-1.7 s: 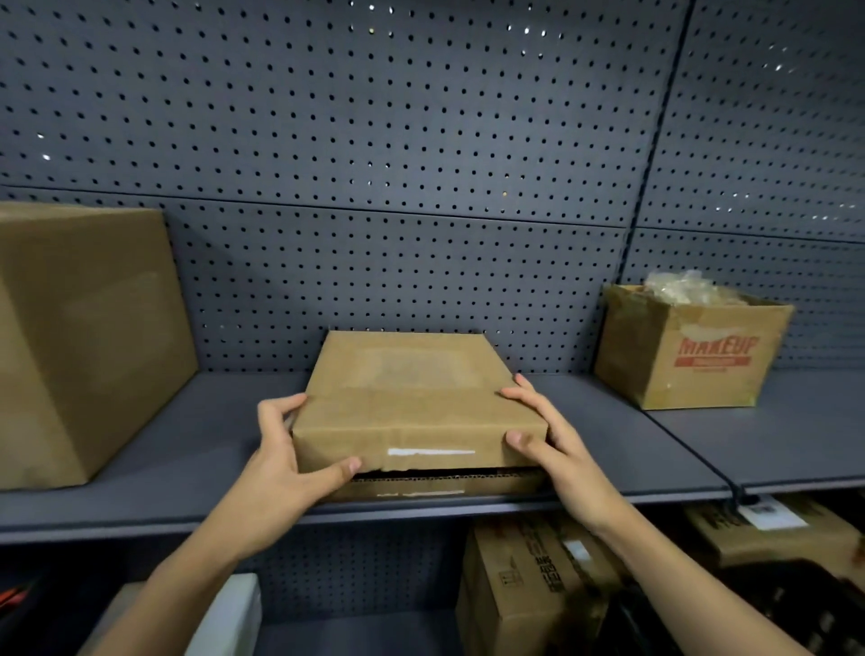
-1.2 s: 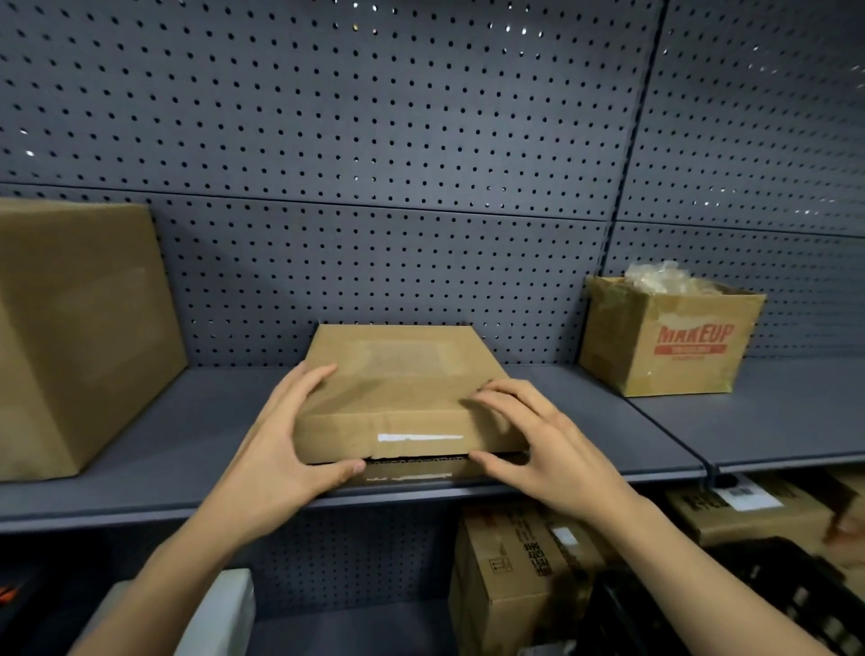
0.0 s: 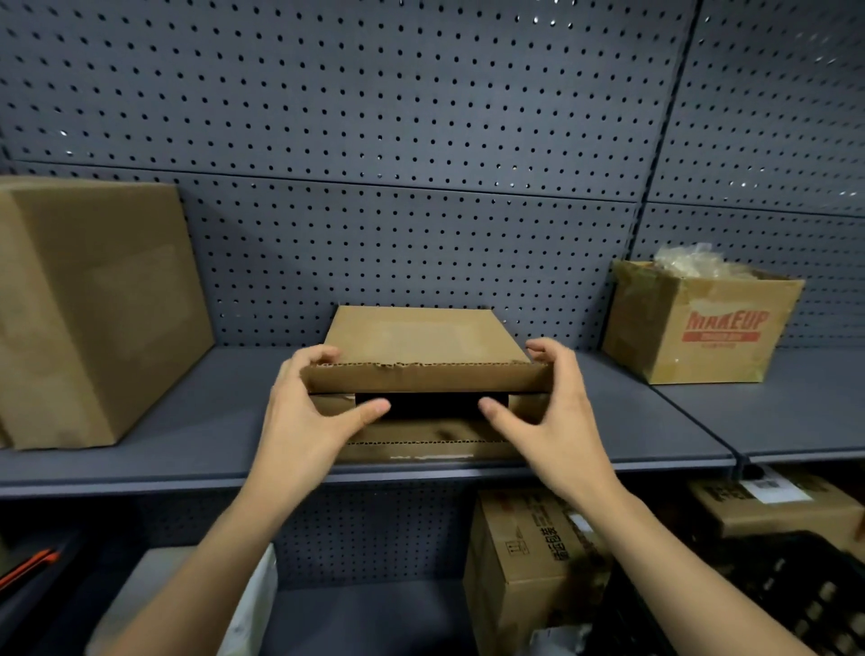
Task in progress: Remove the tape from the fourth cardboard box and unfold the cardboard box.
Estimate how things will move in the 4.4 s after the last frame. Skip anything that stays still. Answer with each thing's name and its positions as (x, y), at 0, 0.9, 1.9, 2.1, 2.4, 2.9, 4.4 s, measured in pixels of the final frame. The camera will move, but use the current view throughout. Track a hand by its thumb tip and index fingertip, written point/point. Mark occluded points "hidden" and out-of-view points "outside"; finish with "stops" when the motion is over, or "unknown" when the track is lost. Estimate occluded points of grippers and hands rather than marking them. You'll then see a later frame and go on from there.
shallow brown cardboard box with a gray patch: (422, 379) (433, 385) (461, 406) (462, 408) (457, 415) (459, 410) outside
left hand: (386, 403)/(345, 356) (297, 420)/(298, 376) (421, 436)/(435, 391) (428, 418)/(414, 373) (418, 408)/(410, 375) (417, 397)/(403, 368) (852, 620)/(784, 489)
right hand: (488, 396)/(523, 349) (576, 440)/(548, 386) (510, 394)/(495, 367) (511, 400)/(497, 374) (512, 413)/(497, 385) (508, 382)/(540, 360) outside

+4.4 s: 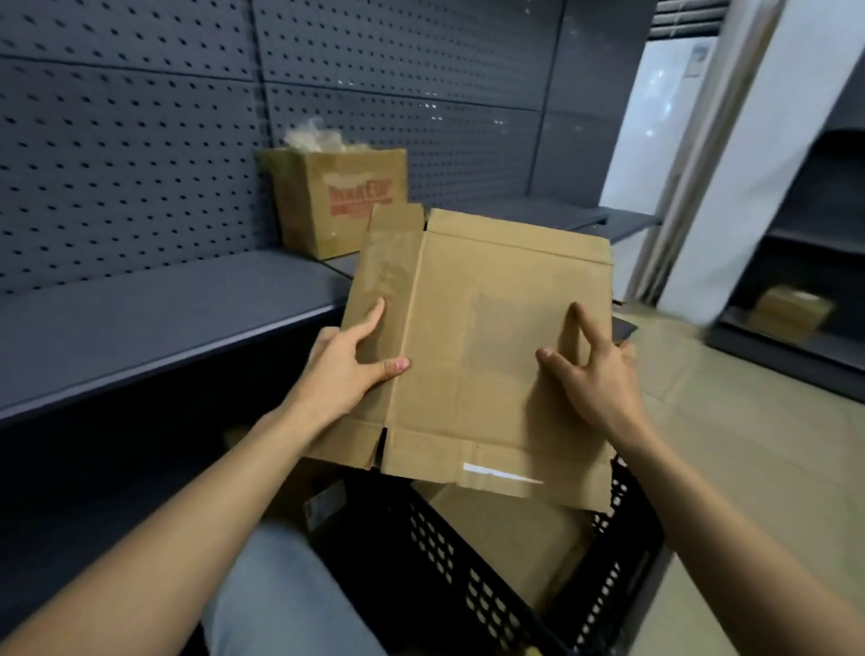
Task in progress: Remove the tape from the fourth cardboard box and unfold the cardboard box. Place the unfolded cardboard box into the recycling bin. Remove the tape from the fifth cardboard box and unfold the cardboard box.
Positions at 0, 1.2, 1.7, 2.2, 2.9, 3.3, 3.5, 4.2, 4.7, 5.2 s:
shallow brown cardboard box with a gray patch: (473, 354) (488, 474) (488, 485) (486, 494) (485, 498) (475, 481) (475, 481) (475, 481) hidden hidden
left hand: (410, 359)/(377, 296) (446, 470)/(455, 421) (438, 491)/(462, 442) (434, 516)/(468, 462) (430, 484)/(471, 466) (458, 450)/(464, 448) (466, 414)/(471, 405) (273, 285)/(266, 254) outside unknown
right hand: (540, 348)/(577, 301) (523, 524)/(557, 500) (513, 532)/(550, 509) (494, 544)/(524, 511) (495, 556)/(523, 521) (513, 502)/(519, 493) (502, 440)/(518, 436) (331, 271)/(352, 240) outside outside

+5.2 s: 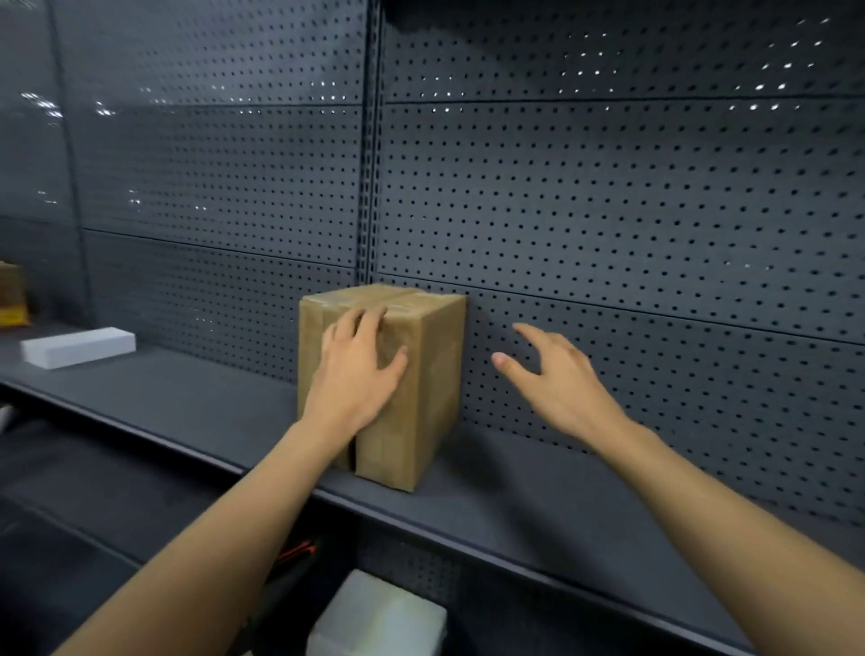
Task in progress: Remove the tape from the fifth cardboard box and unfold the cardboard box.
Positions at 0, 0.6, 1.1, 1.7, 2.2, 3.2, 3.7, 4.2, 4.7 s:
brown cardboard box with a white torn mark: (409, 385) (407, 385) (477, 393) (685, 458) (672, 453) (673, 422) (642, 472) (602, 488) (603, 486)
left hand: (404, 345)/(383, 306) (396, 373)/(353, 334) (480, 398)/(460, 347) (684, 472)/(671, 399) (639, 332)/(659, 364) (685, 399)/(732, 380) (639, 457)/(661, 412) (571, 504)/(585, 459) (642, 514)/(611, 464)
right hand: (494, 351)/(514, 317) (405, 332)/(450, 311) (487, 338)/(507, 318) (716, 401)/(715, 368) (788, 352)/(717, 376) (726, 429)/(710, 412) (795, 455)/(840, 433) (718, 544)/(726, 494) (700, 537)/(726, 485)

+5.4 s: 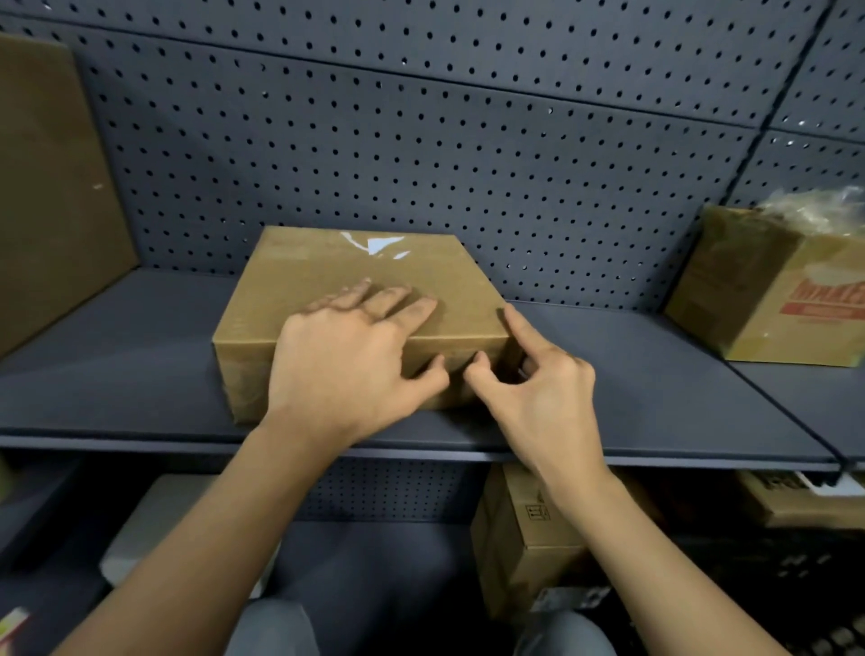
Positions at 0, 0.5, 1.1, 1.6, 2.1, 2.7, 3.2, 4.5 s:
strip of clear packing tape: hidden hidden hidden hidden hidden hidden (499, 367) (542, 383)
left hand: (436, 357)/(417, 307) (436, 355)/(418, 301) (436, 354)/(420, 301) (436, 353)/(420, 300) (439, 350)/(427, 294) (438, 349)/(424, 296) (444, 349)/(434, 287) (439, 355)/(441, 289)
right hand: (475, 353)/(505, 299) (472, 348)/(509, 291) (481, 349)/(508, 297) (478, 348)/(509, 297) (490, 368)/(519, 325) (483, 350)/(483, 362) (501, 368)/(509, 390) (570, 391)/(585, 390)

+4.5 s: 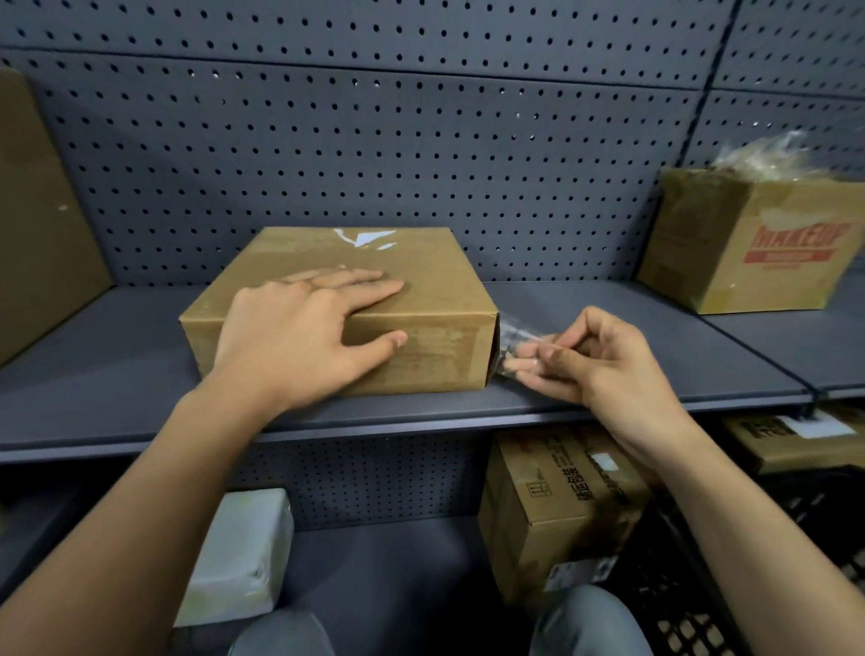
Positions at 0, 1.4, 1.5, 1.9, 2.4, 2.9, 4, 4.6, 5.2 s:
brown cardboard box with a white torn mark: (351, 308) (337, 318) (337, 317) (336, 319) (336, 319) (335, 317) (341, 322) (352, 322) (363, 325)
strip of clear packing tape: (518, 346) (475, 342) (484, 342) (487, 369) (487, 366) (477, 352) (480, 329) (522, 323) (521, 315)
left hand: (410, 324)/(410, 266) (458, 348)/(415, 307) (461, 347)/(414, 305) (457, 344)/(417, 301) (457, 349)/(415, 304) (460, 348)/(418, 305) (423, 370)/(409, 310) (383, 373)/(388, 320) (463, 345)/(439, 279)
right hand: (545, 351)/(558, 347) (514, 342)/(499, 330) (520, 342)/(504, 328) (510, 384)/(496, 371) (514, 359)/(484, 377) (476, 342)/(478, 329) (457, 352)/(470, 293) (536, 301)/(542, 310) (509, 306)/(506, 297)

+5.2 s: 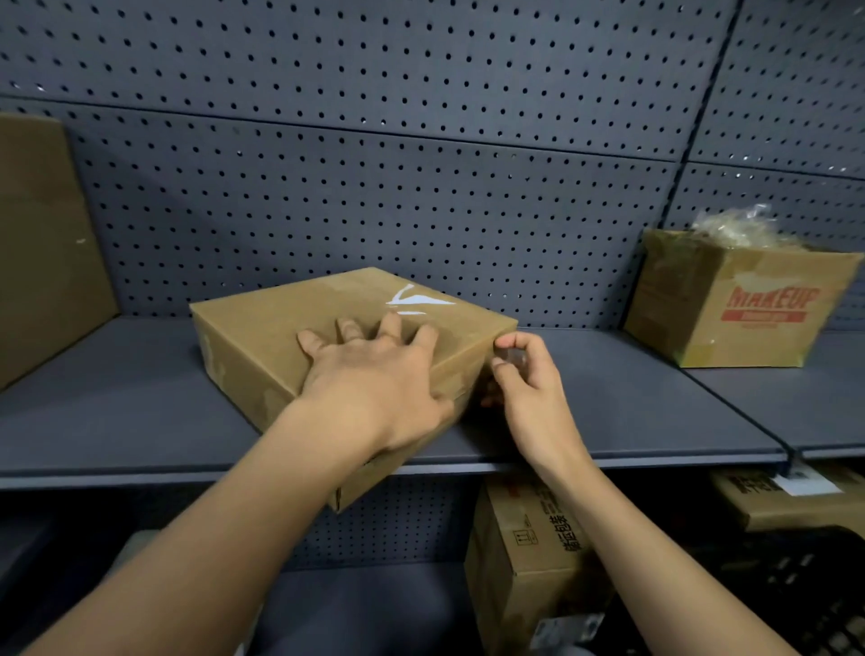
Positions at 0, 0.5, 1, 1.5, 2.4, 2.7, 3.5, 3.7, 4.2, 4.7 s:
brown cardboard box with a white torn mark: (354, 368) (357, 371) (354, 373) (354, 364) (346, 363) (339, 366) (323, 363) (324, 363) (328, 361) (364, 385)
strip of clear packing tape: (506, 364) (519, 378) (516, 387) (519, 393) (513, 379) (519, 390) (557, 391) (564, 397) (526, 394) (584, 364)
left hand: (448, 392)/(430, 326) (425, 402)/(430, 326) (408, 412)/(422, 324) (460, 386)/(419, 341) (443, 379)/(405, 337) (435, 381)/(396, 340) (408, 390)/(371, 344) (408, 391)/(372, 344) (415, 412)/(406, 325) (383, 460)/(442, 364)
right hand: (495, 355)/(492, 347) (508, 363)/(504, 365) (519, 368)/(512, 370) (526, 372)/(506, 361) (488, 367)/(488, 375) (467, 389)/(498, 398) (579, 368)/(555, 365) (567, 370)/(551, 372) (516, 364)/(504, 359) (572, 360)/(554, 343)

